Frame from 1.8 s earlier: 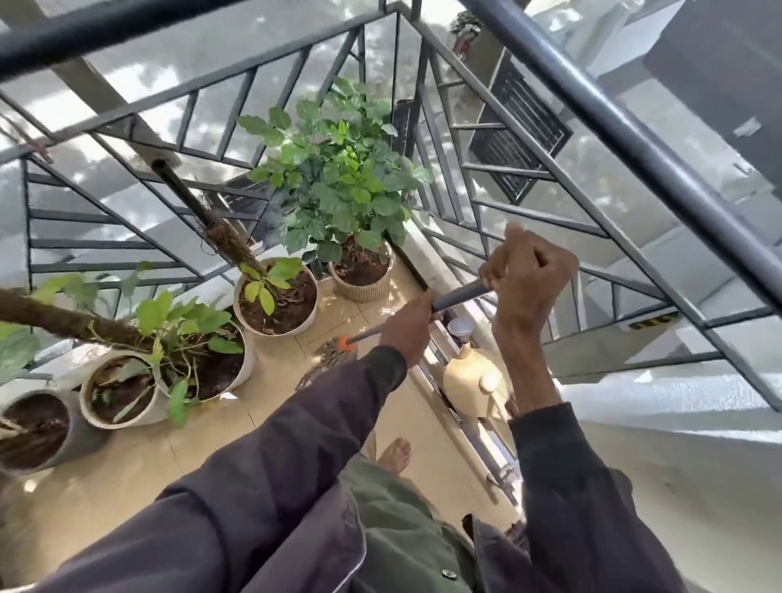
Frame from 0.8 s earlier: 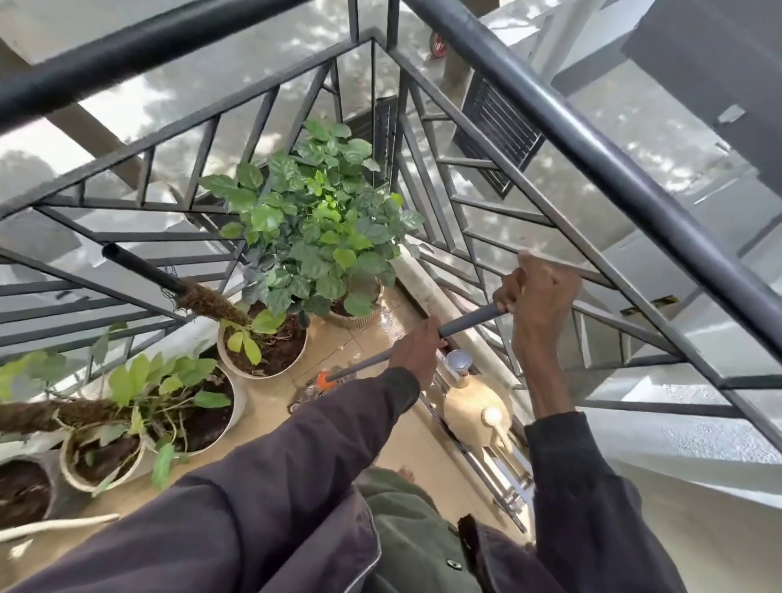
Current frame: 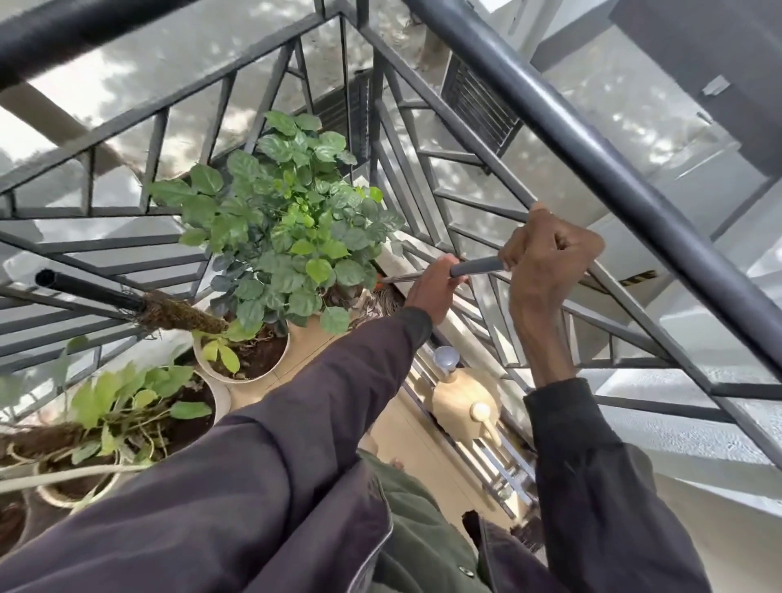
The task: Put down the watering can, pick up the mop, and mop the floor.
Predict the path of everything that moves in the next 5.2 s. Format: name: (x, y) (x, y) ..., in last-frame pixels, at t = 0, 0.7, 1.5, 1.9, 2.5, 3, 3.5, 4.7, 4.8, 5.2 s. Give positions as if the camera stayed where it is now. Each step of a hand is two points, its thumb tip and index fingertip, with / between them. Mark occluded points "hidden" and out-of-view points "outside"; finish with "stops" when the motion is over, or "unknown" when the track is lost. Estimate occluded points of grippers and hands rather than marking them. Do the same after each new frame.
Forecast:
grey-handled string mop with orange fittings: (435, 273) (388, 419) (306, 419) (275, 430) (233, 510) (270, 398) (289, 411) (146, 535) (136, 540) outside
left hand: (457, 276)/(458, 277) (415, 394)/(413, 388) (335, 394)/(340, 380) (323, 400)/(322, 390) (289, 467)/(288, 458) (312, 377)/(319, 364) (327, 377)/(327, 374) (217, 470)/(223, 456) (210, 471)/(215, 459) (189, 522)/(189, 512)
right hand: (527, 205)/(514, 244) (499, 341)/(499, 382) (364, 408)/(347, 466) (338, 382)/(306, 444) (287, 433)/(269, 506) (318, 370)/(295, 419) (338, 339)/(324, 393) (136, 505)/outside (103, 503)/outside (59, 554)/outside

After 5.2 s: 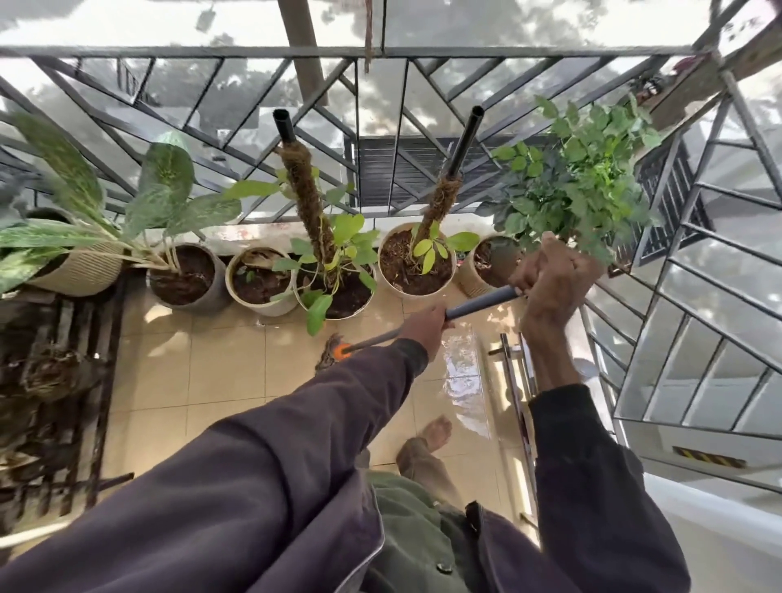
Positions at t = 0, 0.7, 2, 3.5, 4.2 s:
grey-handled string mop with orange fittings: (425, 323) (429, 266) (417, 325) (404, 323) (419, 260)
left hand: (449, 318)/(442, 315) (445, 274)/(454, 266) (439, 321)/(432, 318) (421, 322)/(417, 317) (438, 265)/(436, 261)
right hand: (537, 234)/(527, 263) (526, 210)/(519, 237) (530, 220)/(528, 241) (498, 223)/(499, 246) (497, 185)/(489, 211)

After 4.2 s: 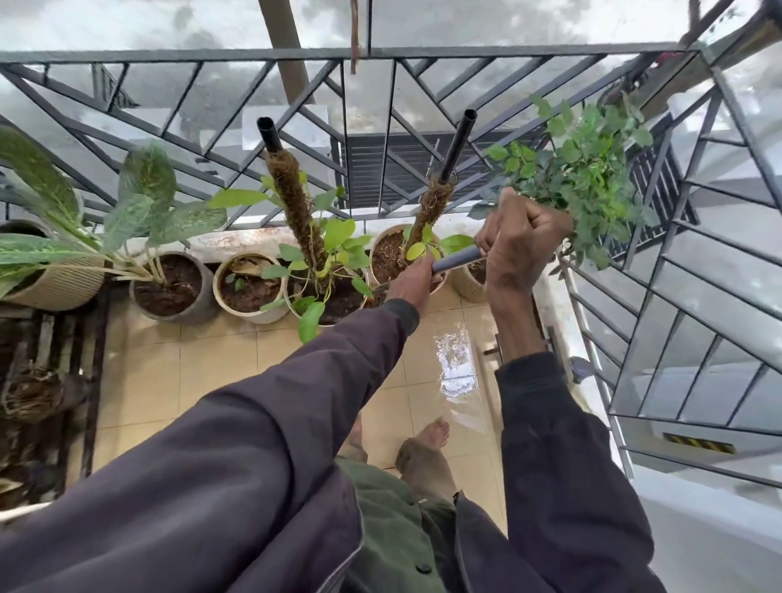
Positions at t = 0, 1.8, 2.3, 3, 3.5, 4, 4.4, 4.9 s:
grey-handled string mop with orange fittings: (415, 273) (268, 340) (175, 352) (135, 315) (138, 327) (116, 364) (166, 311) (180, 341)
left hand: (434, 274)/(431, 270) (280, 347)/(287, 340) (232, 338)/(238, 336) (217, 307)/(223, 302) (214, 312)/(219, 307) (193, 340)/(198, 335) (224, 305)/(232, 297) (235, 330)/(237, 324)

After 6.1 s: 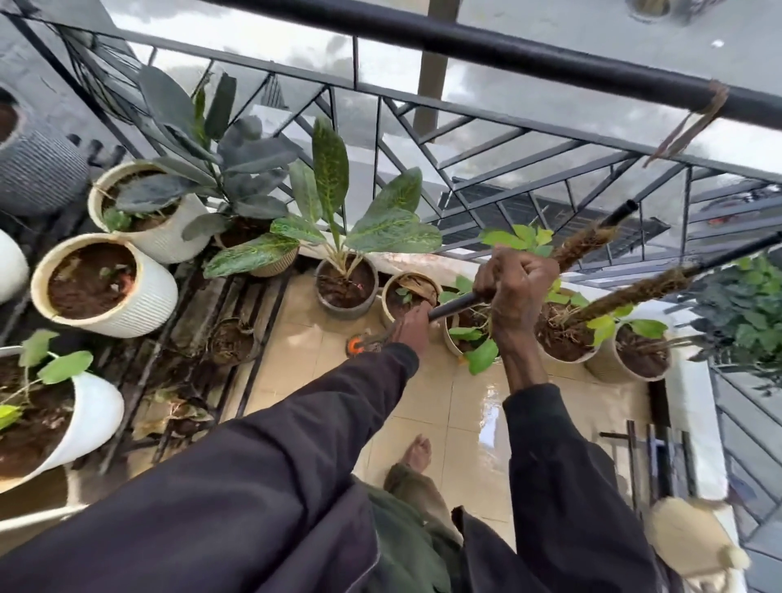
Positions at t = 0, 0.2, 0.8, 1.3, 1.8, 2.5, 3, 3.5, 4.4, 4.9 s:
grey-handled string mop with orange fittings: (415, 322) (396, 333) (401, 285) (396, 280) (308, 319) (278, 253) (256, 243) (277, 204) (285, 181) (301, 181)
left hand: (420, 325)/(428, 319) (404, 333)/(409, 327) (422, 298)/(427, 286) (416, 288)/(420, 279) (331, 325)/(336, 317) (311, 258)/(316, 248) (286, 256)/(291, 237) (301, 222)/(308, 214) (308, 200)/(309, 190) (316, 200)/(319, 186)
right hand: (484, 249)/(483, 280) (473, 251)/(474, 282) (472, 230)/(461, 246) (478, 191)/(469, 218) (373, 227)/(371, 249) (302, 142)/(310, 168) (265, 120)/(267, 141) (279, 102)/(280, 125) (262, 83)/(278, 119) (296, 89)/(307, 102)

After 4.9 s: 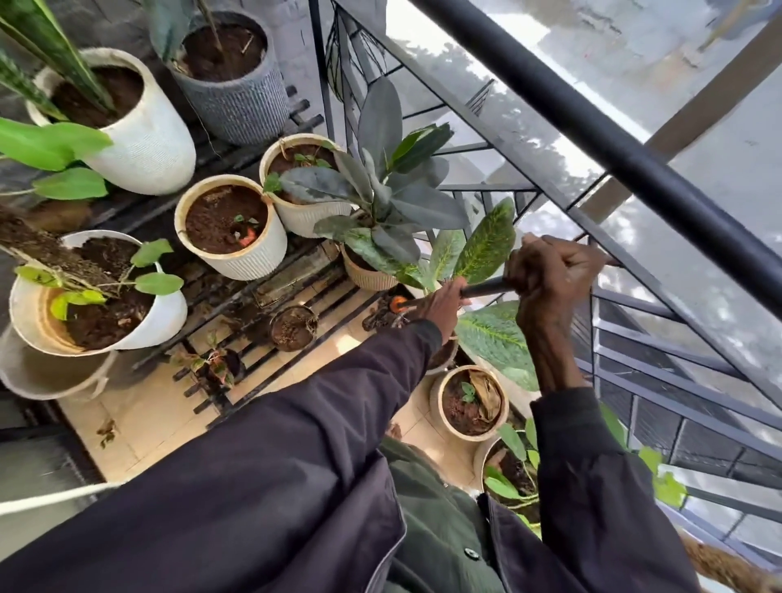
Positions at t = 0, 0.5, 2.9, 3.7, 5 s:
grey-handled string mop with orange fittings: (447, 295) (373, 347) outside outside hidden
left hand: (449, 300)/(461, 287) (386, 341)/(385, 316) (56, 534)/(83, 512) outside outside
right hand: (512, 235)/(516, 268) (430, 282)/(457, 319) outside outside unknown

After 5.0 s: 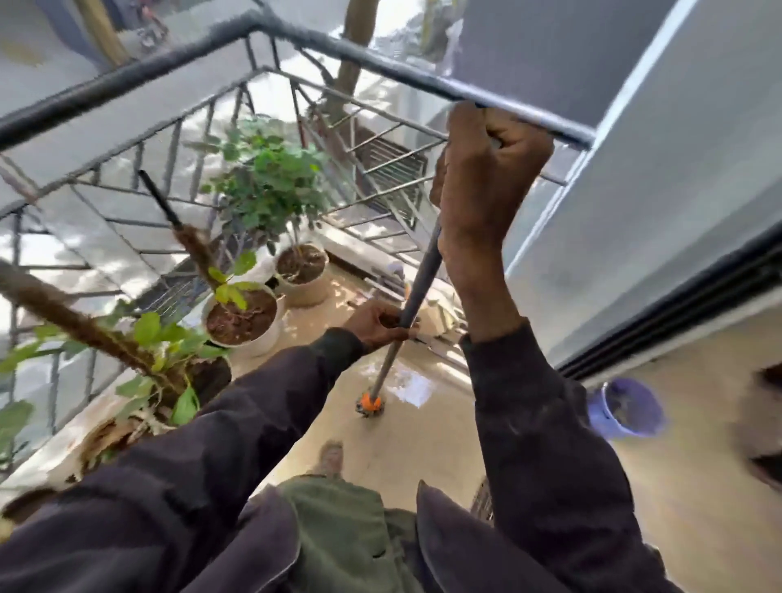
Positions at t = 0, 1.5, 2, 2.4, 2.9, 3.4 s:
grey-handled string mop with orange fittings: (404, 324) (641, 263) (643, 231) (634, 238) (628, 243) (631, 252)
left hand: (411, 336)/(408, 326) (620, 286)/(622, 287) (616, 242)/(615, 244) (614, 209)/(615, 212) (610, 200)/(613, 205) (609, 200)/(615, 204)
right hand: (447, 116)/(458, 161) (729, 176)/(739, 173) (715, 172)/(706, 175) (710, 188)/(721, 183) (687, 189)/(709, 196) (687, 208)/(699, 204)

